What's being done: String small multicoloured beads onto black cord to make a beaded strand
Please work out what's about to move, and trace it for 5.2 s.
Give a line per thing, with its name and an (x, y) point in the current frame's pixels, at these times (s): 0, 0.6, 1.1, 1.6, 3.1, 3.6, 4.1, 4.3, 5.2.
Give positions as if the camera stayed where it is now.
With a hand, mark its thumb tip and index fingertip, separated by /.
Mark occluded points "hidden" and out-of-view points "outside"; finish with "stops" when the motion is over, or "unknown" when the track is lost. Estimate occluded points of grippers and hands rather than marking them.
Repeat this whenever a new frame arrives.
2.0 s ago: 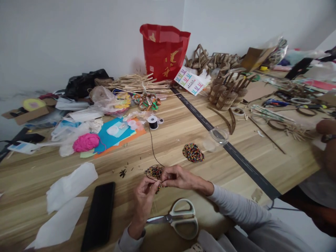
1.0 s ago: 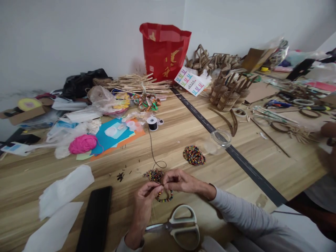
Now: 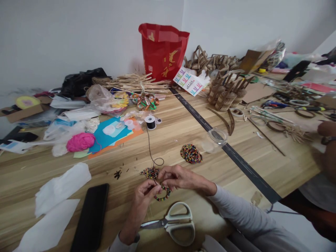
right hand: (161, 185)/(160, 184) (162, 187)/(163, 189) (163, 193)/(165, 196) (160, 183)/(161, 187) (160, 182)/(162, 186) (162, 193)/(160, 193) (163, 189)/(159, 192) (162, 188)/(155, 188) (161, 186)/(159, 190)

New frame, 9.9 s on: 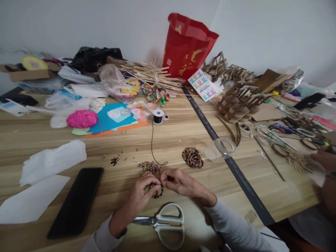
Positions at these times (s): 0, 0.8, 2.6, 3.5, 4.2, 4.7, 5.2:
multicoloured bead bracelet: (158, 191) (158, 191) (155, 189) (156, 188) (156, 182) (157, 185) (158, 187)
left hand: (160, 184)/(160, 189) (159, 184)/(160, 189) (156, 181)/(156, 186) (155, 183)/(154, 192) (153, 180)/(153, 188) (155, 178)/(154, 186) (158, 183)/(155, 185)

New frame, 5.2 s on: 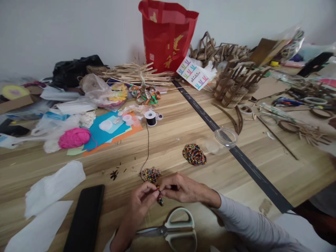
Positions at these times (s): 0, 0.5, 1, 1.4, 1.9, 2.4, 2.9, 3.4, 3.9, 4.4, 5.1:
multicoloured bead bracelet: (160, 197) (160, 197) (162, 199) (159, 200) (162, 197) (159, 191) (158, 189) (157, 188) (155, 190) (153, 193) (135, 195)
black cord: (146, 158) (147, 159) (146, 159) (146, 160) (146, 160) (145, 160) (146, 159) (144, 160) (143, 161) (140, 162) (137, 166)
left hand: (159, 192)/(157, 195) (158, 195)/(158, 199) (156, 197)/(160, 192) (160, 203)/(160, 204) (160, 199)/(157, 202) (159, 196)/(156, 199) (157, 192)/(157, 193) (155, 193)/(157, 194) (154, 195)/(156, 198) (157, 198)/(155, 197) (136, 184)/(137, 184)
right hand: (162, 194)/(161, 198) (167, 196)/(168, 203) (165, 201)/(165, 205) (163, 198)/(162, 201) (162, 195)/(160, 187) (160, 195)/(159, 195) (159, 193)/(159, 196) (159, 194)/(159, 193) (158, 196)/(159, 198) (154, 195)/(159, 197) (178, 240)/(164, 231)

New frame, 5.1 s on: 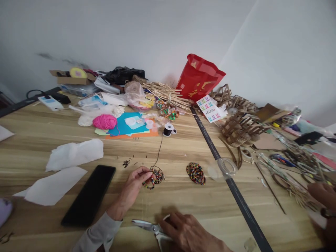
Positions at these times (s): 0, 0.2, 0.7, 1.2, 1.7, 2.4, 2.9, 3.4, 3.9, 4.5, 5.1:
multicoloured bead bracelet: (149, 182) (149, 182) (147, 180) (149, 180) (155, 181) (156, 182) (156, 183) (153, 177) (157, 182) stops
white-handled scissors: (159, 230) (160, 231) (183, 190) (167, 184) (166, 185) (165, 187) (164, 185) (173, 184) (175, 186) stops
left hand: (154, 173)/(151, 174) (153, 173)/(151, 173) (152, 172)/(150, 169) (154, 173)/(153, 171) (159, 178)/(156, 176) (159, 180)/(158, 178) (160, 179)/(160, 176) (156, 174)/(153, 172) (159, 179)/(154, 172) (162, 182)/(158, 172) (161, 181)/(158, 172)
right hand: (168, 240)/(159, 226) (170, 240)/(160, 224) (183, 206)/(177, 182) (164, 198)/(164, 177) (166, 194)/(163, 177) (165, 196)/(163, 177) (165, 194)/(161, 178) (173, 194)/(167, 186) (177, 196)/(168, 188) (175, 199)/(165, 190) (174, 197)/(166, 193)

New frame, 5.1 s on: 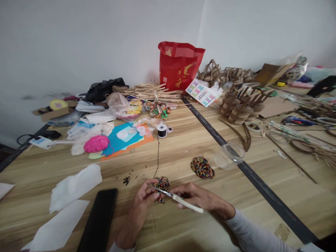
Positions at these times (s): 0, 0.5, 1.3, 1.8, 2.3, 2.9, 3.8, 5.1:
multicoloured bead bracelet: (160, 197) (155, 189) (148, 188) (157, 195) (158, 199) (176, 196) (196, 169) (196, 171)
white-handled scissors: (176, 197) (176, 192) (166, 215) (167, 220) (167, 217) stops
left hand: (161, 194)/(158, 183) (156, 189)/(151, 178) (149, 184)/(146, 184) (158, 192)/(155, 189) (158, 195)/(155, 191) (168, 201)/(169, 195) (150, 186)/(149, 184) (141, 183)/(144, 183)
right hand: (176, 210)/(170, 205) (174, 201)/(169, 195) (171, 220)/(165, 211) (170, 223)/(167, 217) (170, 210)/(168, 194) (176, 191)/(178, 193) (193, 162)/(193, 164) (164, 183)/(165, 187)

